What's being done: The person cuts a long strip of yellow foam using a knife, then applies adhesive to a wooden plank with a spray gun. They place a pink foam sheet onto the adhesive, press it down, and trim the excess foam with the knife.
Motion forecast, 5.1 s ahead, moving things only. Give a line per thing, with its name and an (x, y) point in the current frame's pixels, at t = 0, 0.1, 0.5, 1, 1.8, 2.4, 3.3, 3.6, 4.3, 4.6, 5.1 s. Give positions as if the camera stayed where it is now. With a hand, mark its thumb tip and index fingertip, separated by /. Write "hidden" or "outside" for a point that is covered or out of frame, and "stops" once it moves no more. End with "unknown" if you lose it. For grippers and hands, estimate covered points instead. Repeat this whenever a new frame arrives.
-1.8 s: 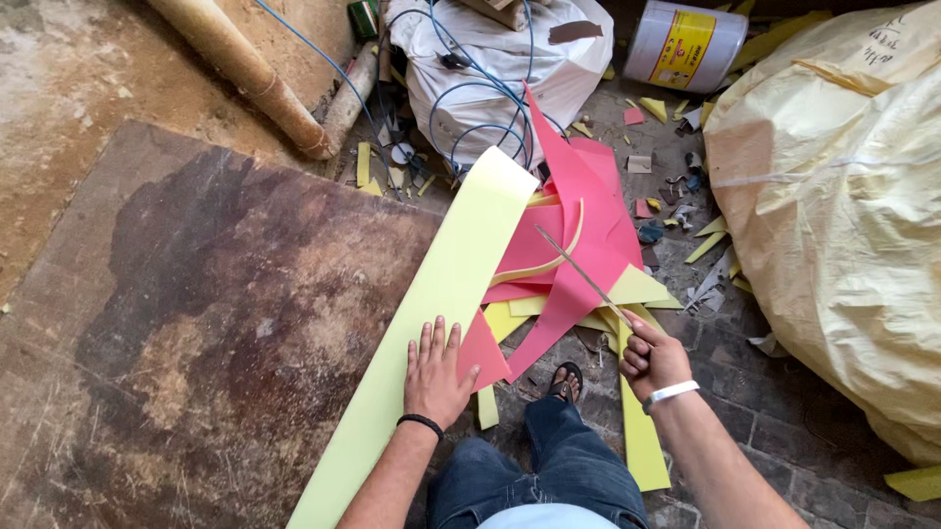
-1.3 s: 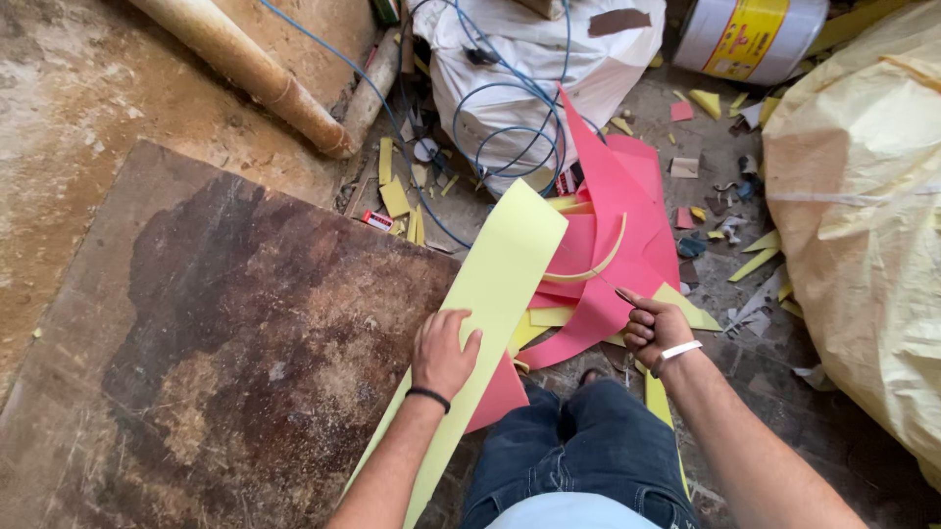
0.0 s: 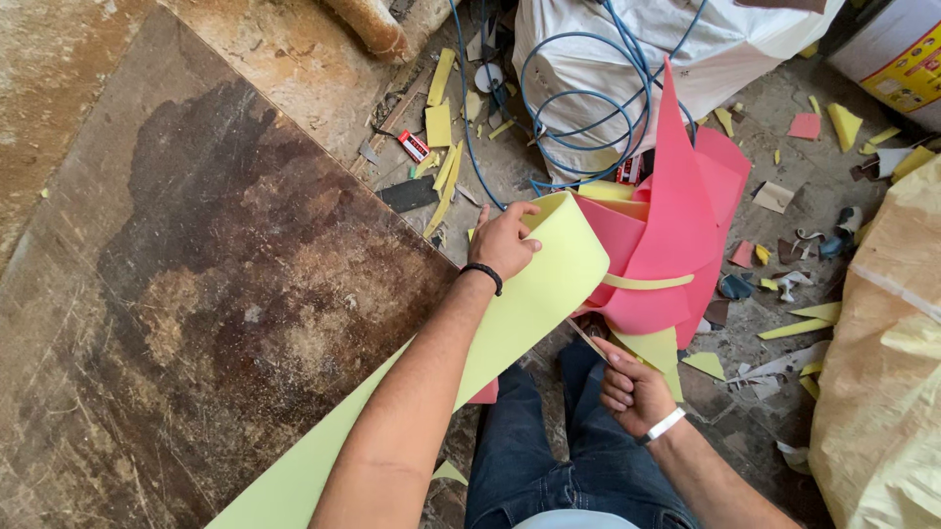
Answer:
long knife blade: (587, 339) (586, 341) (571, 335) (540, 307) (646, 299) (576, 329) (537, 350) (524, 341) (526, 339) (472, 396) (482, 391)
plank covered in yellow foam: (353, 426) (353, 426) (353, 426) (353, 426) (353, 426) (353, 426) outside (318, 523) (317, 521) (315, 528) outside
short rectangular yellow foam piece: (562, 250) (563, 251) (562, 251) (557, 254) (548, 237) (89, 284) (194, 444) stops
left hand: (536, 244)/(535, 211) (536, 243)/(535, 210) (534, 242)/(529, 208) (535, 247)/(530, 209) (475, 256)/(483, 226) (161, 446)/(125, 443) (385, 471)/(374, 431) (388, 469)/(377, 427) (389, 471)/(380, 428) (389, 470)/(378, 427) (349, 507)/(344, 466)
right hand: (614, 355)/(594, 338) (612, 355)/(592, 337) (618, 370)/(596, 357) (575, 331)/(556, 323) (659, 355)/(650, 353) (585, 392)/(575, 396) (496, 397)/(485, 398) (482, 395)/(472, 398) (470, 404)/(457, 410) (433, 444)/(418, 449) (429, 452)/(416, 459)

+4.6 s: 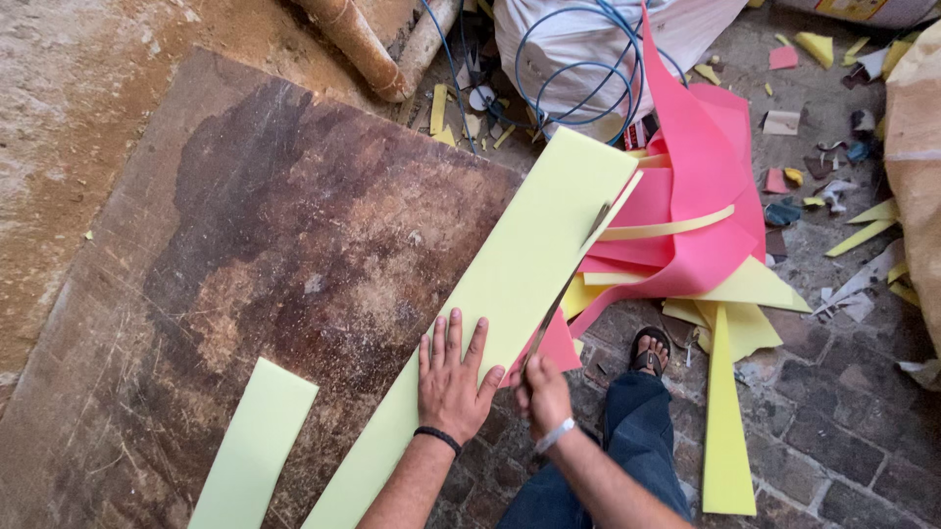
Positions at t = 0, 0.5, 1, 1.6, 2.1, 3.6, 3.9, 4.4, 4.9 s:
long knife blade: (566, 287) (577, 276) (524, 328) (474, 424) (439, 431) (403, 527) outside outside outside
plank covered in yellow foam: (463, 323) (463, 352) (417, 402) (407, 424) (389, 429) (355, 521) outside outside outside
left hand: (499, 362)/(479, 314) (459, 424)/(446, 375) (413, 462)/(399, 413) outside outside outside outside outside outside
right hand: (534, 354)/(519, 364) (531, 367)/(517, 379) (479, 416)/(467, 424) (445, 494)/(438, 506) (431, 511)/(421, 520) outside outside outside outside

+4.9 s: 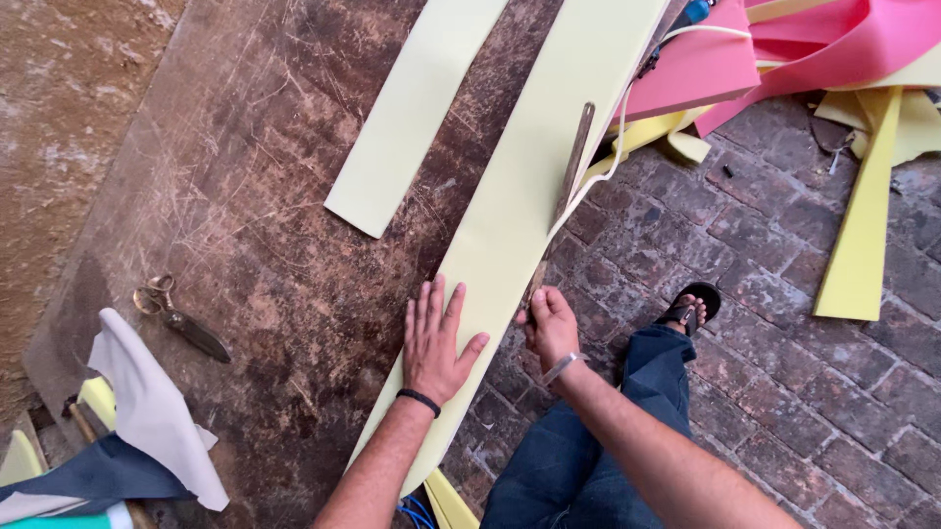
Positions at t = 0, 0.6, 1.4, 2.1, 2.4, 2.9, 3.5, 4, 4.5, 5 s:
long knife blade: (563, 198) (521, 323) (495, 394) (498, 375) (518, 404) (582, 419) (581, 409) (537, 406) (496, 422) (562, 433)
plank covered in yellow foam: (529, 162) (511, 220) (496, 283) (483, 294) (468, 304) (458, 282) (444, 285) (461, 280) (471, 280) (424, 287)
left hand: (484, 334)/(456, 283) (439, 391)/(407, 344) (444, 397)/(413, 352) (442, 396)/(412, 349) (437, 421)/(412, 376) (410, 460)/(409, 430) (402, 487)/(400, 426) (372, 442)/(349, 417) (379, 441)/(360, 414) (404, 459)/(362, 428)
right hand: (534, 304)/(524, 313) (505, 403)/(497, 411) (475, 468)/(467, 476) (480, 466)/(472, 478) (499, 495)/(492, 501) (565, 502)/(555, 509) (569, 488)/(562, 492) (555, 498)/(548, 504) (538, 525)/(536, 517) outside

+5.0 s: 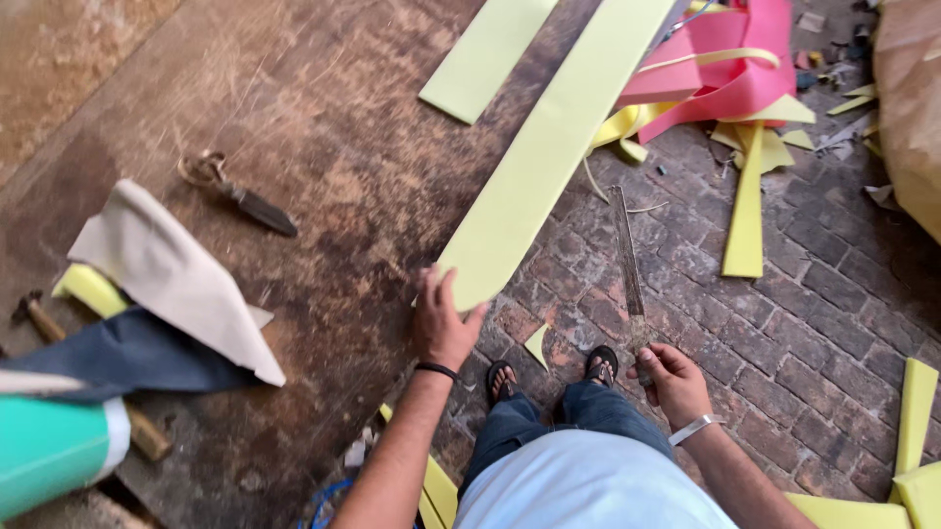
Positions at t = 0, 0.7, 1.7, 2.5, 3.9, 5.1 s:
long knife blade: (629, 272) (750, 229) (798, 78) outside outside outside
plank covered in yellow foam: (566, 118) (628, 94) outside outside outside outside
left hand: (482, 306)/(451, 270) (557, 269)/(531, 226) (693, 71)/(676, 28) (692, 4)/outside (604, 62)/(588, 54) outside
right hand: (647, 354)/(639, 357) (737, 298)/(725, 300) (808, 139)/(797, 144) (810, 35)/(800, 42) outside outside

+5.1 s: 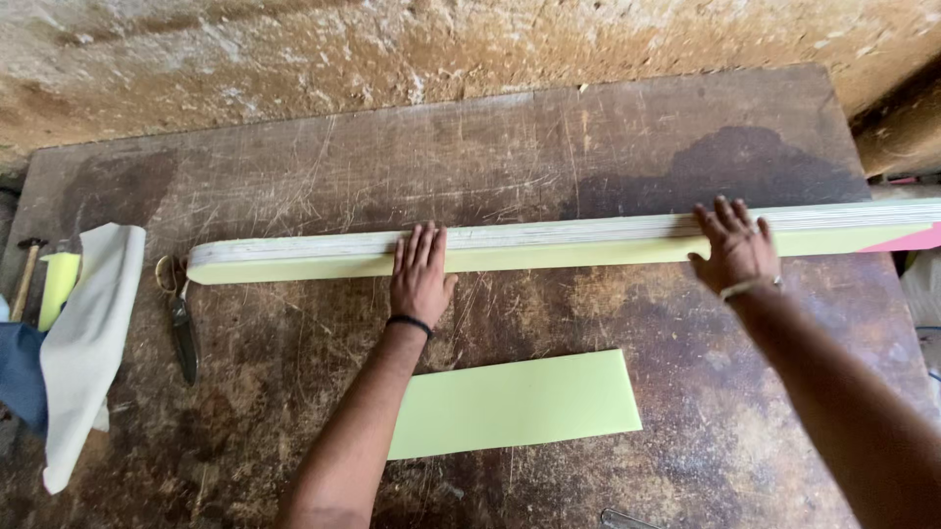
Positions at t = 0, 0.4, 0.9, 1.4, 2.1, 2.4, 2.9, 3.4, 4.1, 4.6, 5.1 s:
long knife blade: (626, 520) (626, 520) outside outside hidden hidden hidden hidden hidden hidden hidden
plank covered in yellow foam: (573, 244) (579, 231) (591, 231) (521, 165) stops
left hand: (454, 272)/(440, 225) (482, 234)/(467, 219) (476, 193)/(477, 196) outside outside outside outside outside outside outside outside
right hand: (686, 248)/(694, 199) (656, 459)/(658, 437) outside outside outside outside outside outside outside outside outside

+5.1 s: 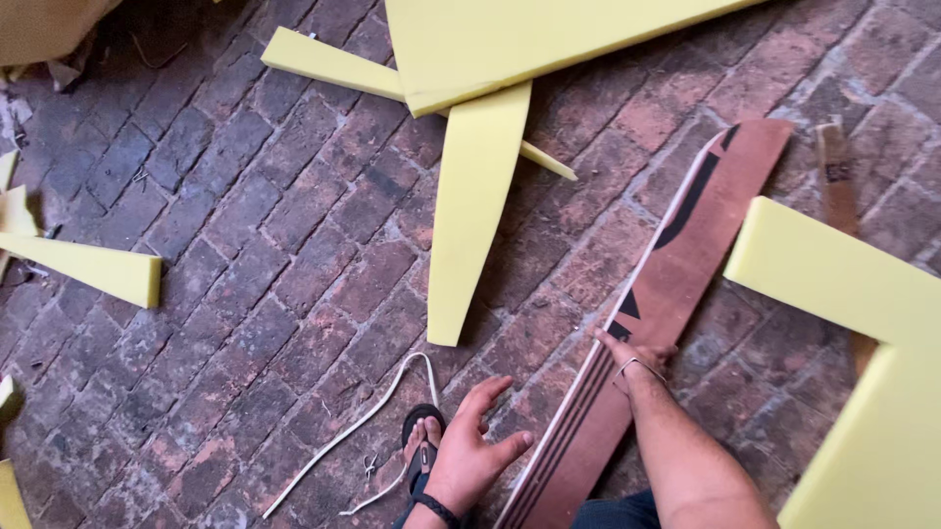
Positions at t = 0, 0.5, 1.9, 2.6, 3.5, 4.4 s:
brown wooden plank: (644, 323) (655, 288) outside outside outside outside
left hand: (531, 435)/(510, 377) (542, 460)/(524, 411) outside outside outside outside
right hand: (594, 332)/(682, 348) (603, 352)/(691, 343) outside outside outside outside

